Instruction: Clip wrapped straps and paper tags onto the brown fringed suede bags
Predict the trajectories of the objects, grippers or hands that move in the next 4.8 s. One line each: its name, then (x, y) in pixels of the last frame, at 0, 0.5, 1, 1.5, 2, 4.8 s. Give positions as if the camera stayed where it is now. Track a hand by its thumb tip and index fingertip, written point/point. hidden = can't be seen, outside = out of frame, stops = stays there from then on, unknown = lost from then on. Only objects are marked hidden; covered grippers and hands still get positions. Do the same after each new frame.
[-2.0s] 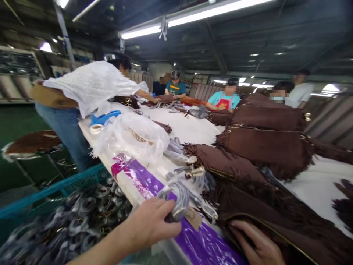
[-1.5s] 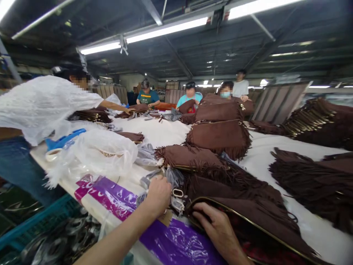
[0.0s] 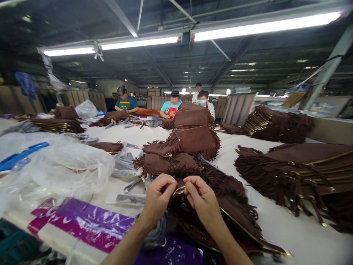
coiled plastic-wrapped strap: (156, 232) (158, 220) (157, 227) (153, 227) (152, 228) hidden
brown fringed suede bag: (223, 217) (221, 204) (222, 213) (220, 214) (218, 215) (204, 209)
left hand: (175, 185)/(177, 191) (181, 191)/(181, 197) (182, 193)/(180, 199) (179, 193)/(177, 200) (177, 193)/(176, 201) (169, 219)/(175, 228)
right hand: (186, 183)/(183, 184) (192, 169)/(186, 171) (180, 181)/(178, 184) (180, 187)/(177, 191) (180, 189)/(178, 197) (223, 252)/(213, 251)

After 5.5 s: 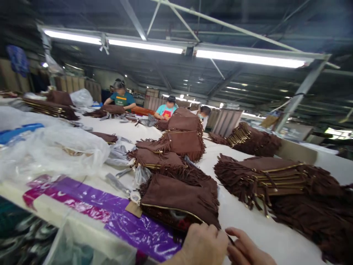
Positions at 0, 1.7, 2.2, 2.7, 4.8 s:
brown fringed suede bag: (159, 160) (161, 156) (188, 181) (195, 197) (197, 197)
left hand: (227, 255)/(221, 242) (158, 151)/(158, 149) (220, 213)/(216, 212) (160, 189)/(163, 188) unknown

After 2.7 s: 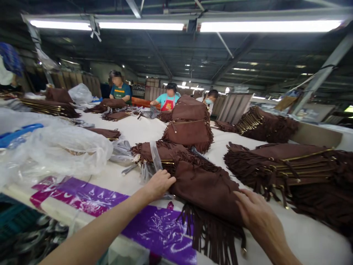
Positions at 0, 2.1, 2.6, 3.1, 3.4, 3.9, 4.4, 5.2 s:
brown paper tag with string: hidden hidden hidden (160, 212) (168, 211) (177, 229) (180, 237) (179, 222)

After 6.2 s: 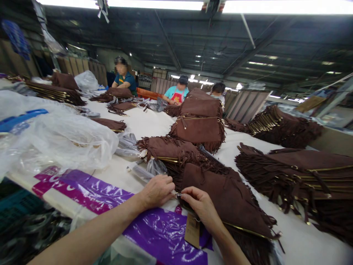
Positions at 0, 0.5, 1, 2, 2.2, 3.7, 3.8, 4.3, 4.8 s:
brown paper tag with string: (192, 230) (192, 232) (192, 232) (189, 225) (191, 223) (191, 216) (190, 215) (191, 212) (190, 187)
left hand: (174, 196)/(169, 194) (167, 188)/(172, 189) (166, 190)/(173, 187) (176, 187)/(176, 193) (170, 189)/(170, 190) (172, 183)/(169, 186) (172, 183)/(169, 186) (170, 186)/(170, 189) (166, 180)/(167, 179)
right hand: (181, 195)/(181, 197) (184, 189)/(184, 196) (180, 191)/(178, 192) (178, 182)/(181, 188) (181, 184)/(182, 186) (176, 184)/(175, 188) (175, 184)/(173, 189) (178, 181)/(181, 190) (192, 186)/(186, 173)

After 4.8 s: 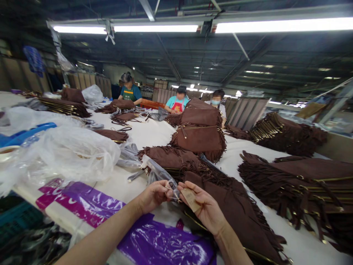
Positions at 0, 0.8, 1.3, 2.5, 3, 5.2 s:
brown paper tag with string: (191, 199) (180, 192) (177, 203) (140, 203) hidden (149, 200)
left hand: (167, 193)/(167, 191) (173, 193)/(177, 181) (174, 197)/(172, 197) (95, 176)/(105, 168) (95, 173)/(103, 167) (198, 212)/(195, 216)
right hand: (193, 199)/(187, 185) (185, 193)/(182, 199) (179, 200)/(175, 207) (144, 208)/(144, 213) (114, 174)/(110, 171) outside

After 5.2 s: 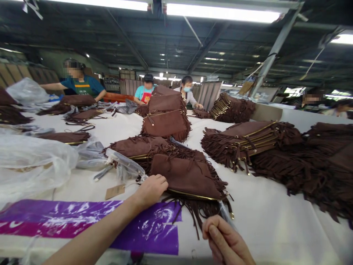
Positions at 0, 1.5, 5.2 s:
brown fringed suede bag: (185, 177) (181, 170) hidden
left hand: (165, 187)/(164, 190) (157, 164)/(156, 169) (49, 249)/(54, 253)
right hand: (208, 224)/(203, 238) (176, 184)/(176, 192) unknown

